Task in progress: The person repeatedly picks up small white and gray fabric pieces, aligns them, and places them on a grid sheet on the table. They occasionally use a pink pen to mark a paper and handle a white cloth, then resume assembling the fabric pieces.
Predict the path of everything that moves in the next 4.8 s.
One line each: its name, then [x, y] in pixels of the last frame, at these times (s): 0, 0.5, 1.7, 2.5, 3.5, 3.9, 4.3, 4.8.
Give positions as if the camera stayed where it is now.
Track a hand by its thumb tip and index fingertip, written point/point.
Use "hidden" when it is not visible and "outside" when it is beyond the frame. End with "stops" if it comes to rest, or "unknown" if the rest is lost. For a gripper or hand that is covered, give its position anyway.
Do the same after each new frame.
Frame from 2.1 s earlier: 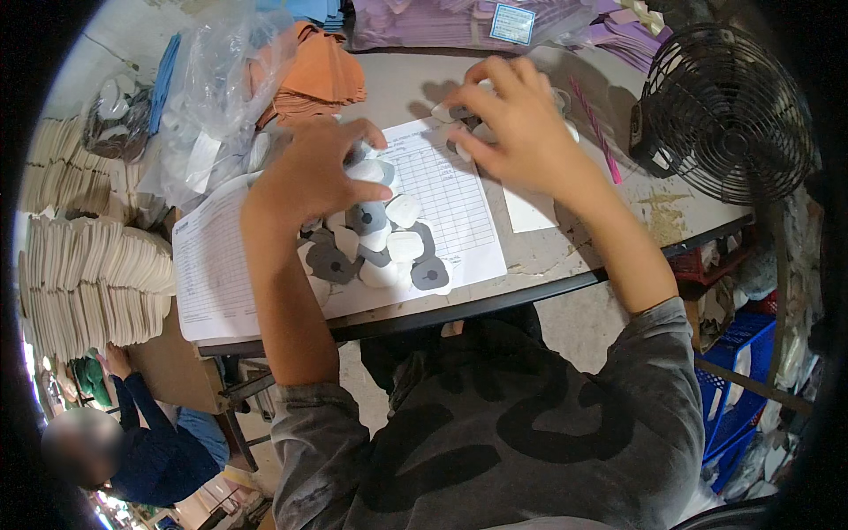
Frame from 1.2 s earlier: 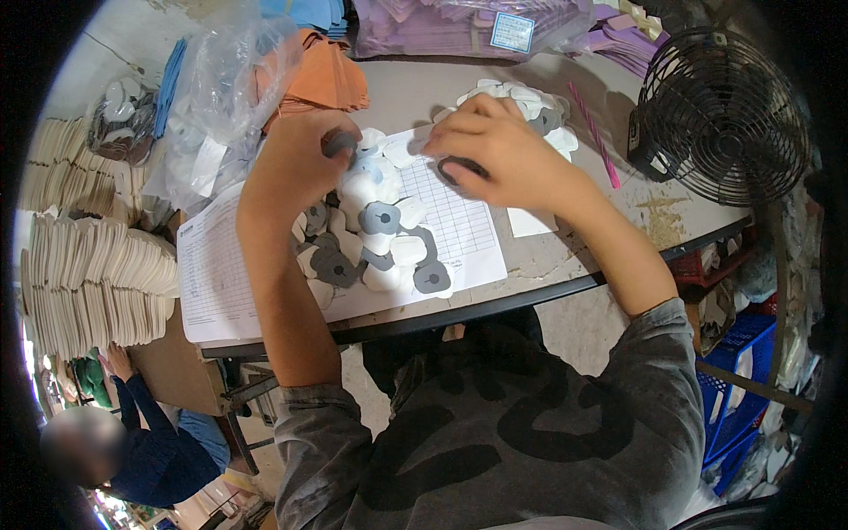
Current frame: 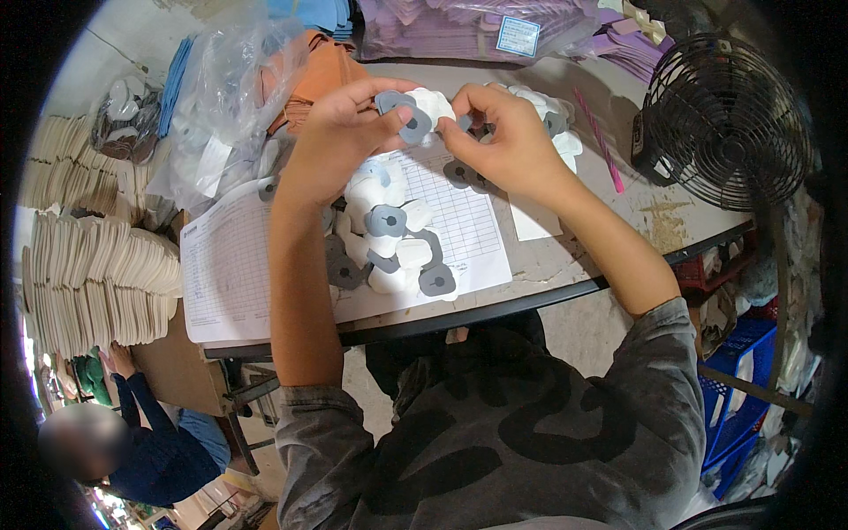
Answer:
bunch of gray and white fabric pieces: [412, 114] [402, 103] [417, 115] [435, 122] [349, 100] [364, 106] [396, 117] [402, 120]
white fabric piece: hidden [486, 79] [479, 97] hidden hidden hidden hidden hidden
left hand: [408, 110]/[413, 91] [394, 102]/[397, 84] [424, 112]/[430, 93] [436, 128]/[443, 114] [365, 90]/[367, 81] [374, 108]/[383, 89] [392, 123]/[399, 99] [394, 121]/[400, 106]
right hand: [435, 130]/[445, 123] [484, 97]/[496, 107] [485, 109]/[486, 93] [465, 128]/[465, 117] [438, 227]/[396, 212] [418, 195]/[412, 184] [467, 124]/[472, 114] [430, 270]/[408, 223]

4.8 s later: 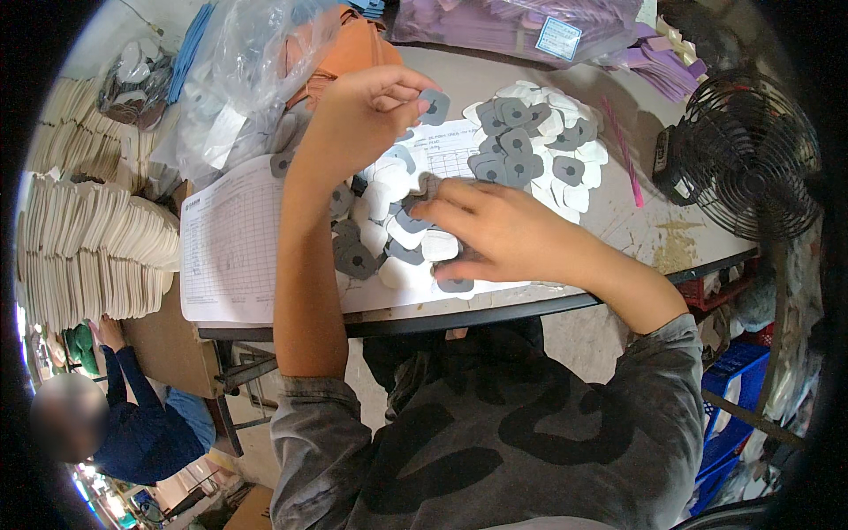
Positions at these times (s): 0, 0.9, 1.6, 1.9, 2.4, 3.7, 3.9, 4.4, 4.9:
bunch of gray and white fabric pieces: [432, 107] [453, 110] [490, 124] [458, 114] [407, 103] [431, 116] [432, 111] hidden hidden
gray fabric piece with dark dot: [416, 215] [481, 119] hidden hidden hidden hidden hidden hidden hidden
left hand: [424, 107]/[432, 92] [448, 117]/[461, 95] [473, 124]/[471, 101] [406, 107]/[406, 93] [417, 113]/[413, 105] [443, 132]/[448, 114] [448, 127]/[444, 110] [449, 199]/[451, 154] [443, 201]/[441, 172]
right hand: [447, 265]/[430, 215] [491, 132]/[492, 133] [499, 128]/[505, 111] [529, 123]/[525, 91] [455, 219]/[440, 206] [529, 98]/[536, 91] [518, 100]/[524, 80] [535, 92]/[542, 82] [468, 199]/[470, 180]

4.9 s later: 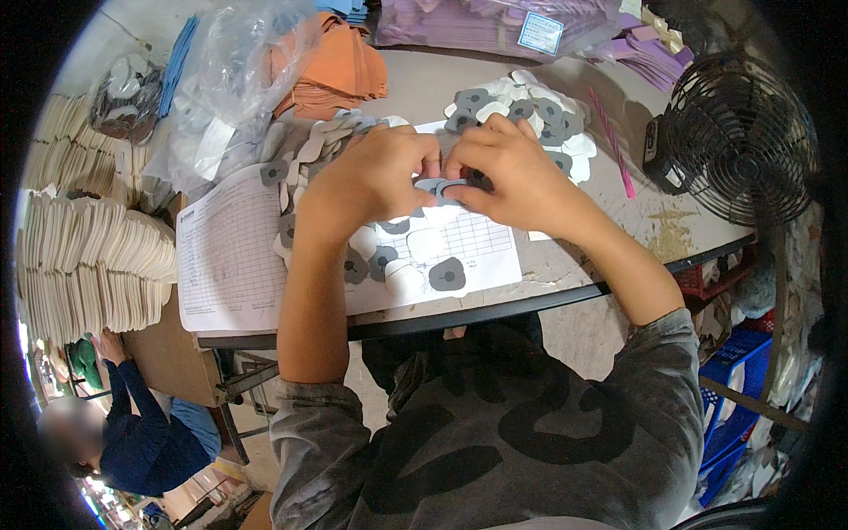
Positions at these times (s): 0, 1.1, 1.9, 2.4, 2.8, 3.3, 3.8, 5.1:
gray fabric piece with dark dot: [448, 276] [448, 276] [448, 276] [448, 276] [448, 276] [446, 277] [439, 257] [444, 242]
white fabric piece: hidden [428, 185] [440, 157] [437, 125] [450, 141] hidden hidden hidden
left hand: [432, 202]/[428, 173] [423, 193]/[419, 165] [425, 169]/[422, 151] [428, 140]/[418, 130] [440, 153]/[430, 142] [411, 213]/[422, 175] [411, 218]/[423, 181] [399, 220]/[400, 186]
right hand: [456, 198]/[457, 180] [502, 144]/[489, 112] [470, 146]/[469, 125] [490, 138]/[493, 126] [478, 146]/[477, 128] [467, 277]/[465, 260] [462, 273]/[454, 246] [456, 256]/[447, 231]

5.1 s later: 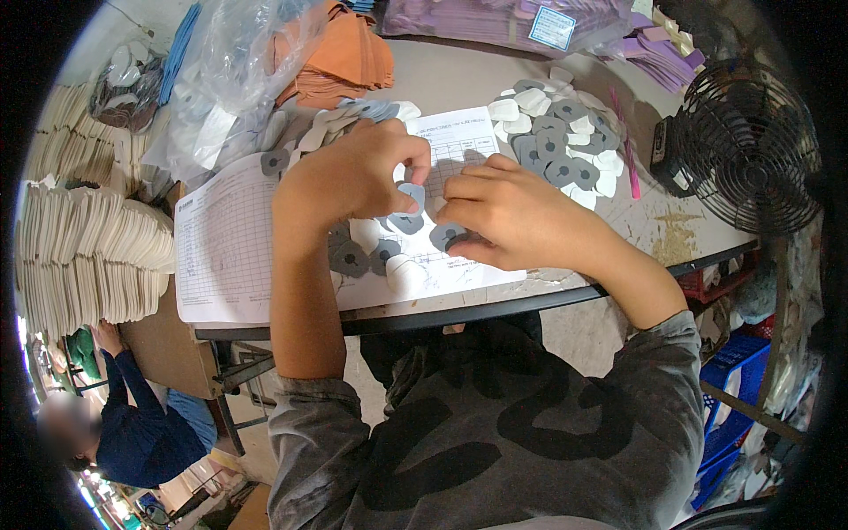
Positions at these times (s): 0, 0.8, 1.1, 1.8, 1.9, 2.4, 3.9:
gray fabric piece with dark dot: [411, 199] [423, 158] [456, 166] hidden hidden hidden hidden
left hand: [402, 213]/[404, 178] [420, 165]/[412, 149] [451, 168]/[447, 144] [366, 95]/[374, 82] [390, 129]/[395, 108] [426, 154]/[430, 132] [455, 135]/[453, 122]
right hand: [460, 251]/[451, 226] [520, 130]/[519, 105] [475, 174]/[466, 148] [553, 203]/[522, 197] [560, 191]/[536, 184] [509, 159]/[483, 133] [474, 147]/[488, 137]

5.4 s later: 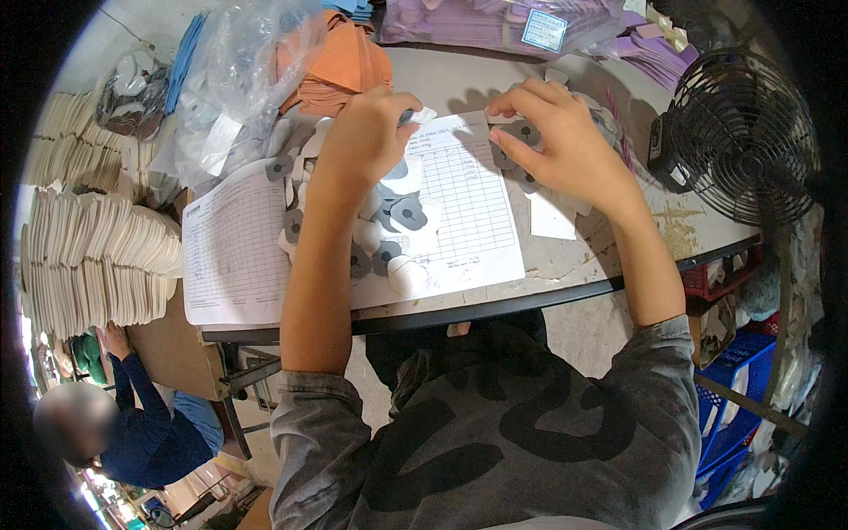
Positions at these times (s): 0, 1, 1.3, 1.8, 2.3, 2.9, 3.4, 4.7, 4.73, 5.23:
stack of white and gray fabric pieces: [413, 119] [451, 121] [461, 121] [442, 108] [466, 119] [461, 112] [449, 101] [463, 99] [463, 99] [453, 93]
gray fabric piece with dark dot: hidden [521, 84] [498, 100] [517, 80] [482, 119] hidden hidden hidden hidden hidden
left hand: [414, 121]/[414, 106] [454, 111]/[463, 96] [461, 111]/[472, 94] [444, 98]/[451, 82] [467, 112]/[473, 93] [463, 106]/[466, 76] [452, 89]/[449, 64] [460, 106]/[469, 79] [460, 107]/[469, 79] [453, 95]/[459, 72]
right hand: [503, 135]/[503, 112] [516, 87]/[517, 76] [492, 117]/[493, 104] [523, 87]/[525, 69] [479, 127]/[493, 111] [470, 142]/[487, 136] [515, 112]/[516, 89] [499, 108]/[500, 104] [501, 106]/[501, 103] [524, 97]/[527, 87]

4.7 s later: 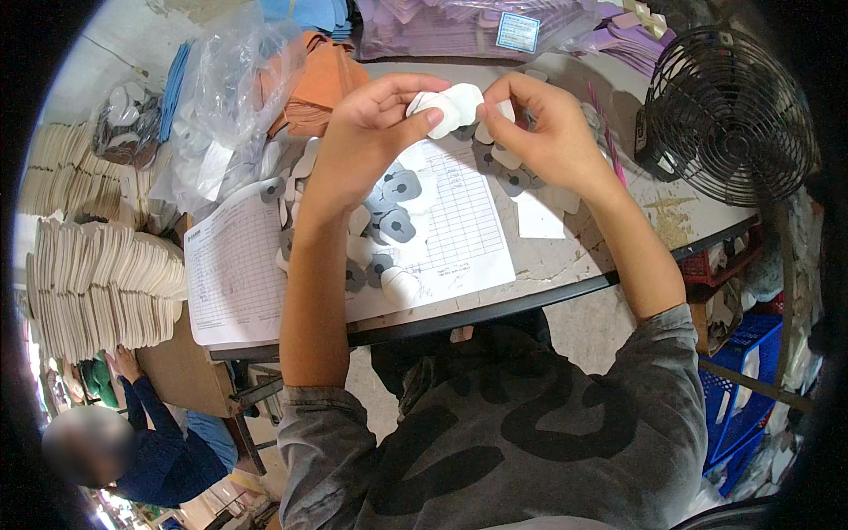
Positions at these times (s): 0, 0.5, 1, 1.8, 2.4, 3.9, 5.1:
stack of white and gray fabric pieces: [441, 110] [431, 105] [455, 116] [423, 110] [408, 99] [408, 127] [449, 129]
left hand: [438, 118]/[446, 90] [431, 107]/[436, 83] [456, 120]/[456, 94] [429, 108]/[429, 82] [408, 93]/[406, 78] [418, 123]/[415, 107] [445, 127]/[437, 139]
right hand: [478, 113]/[480, 110] [502, 102]/[505, 91] [480, 106]/[483, 93] [490, 92]/[497, 85] [460, 168]/[448, 132] [505, 110]/[509, 88] [448, 140]/[451, 123]

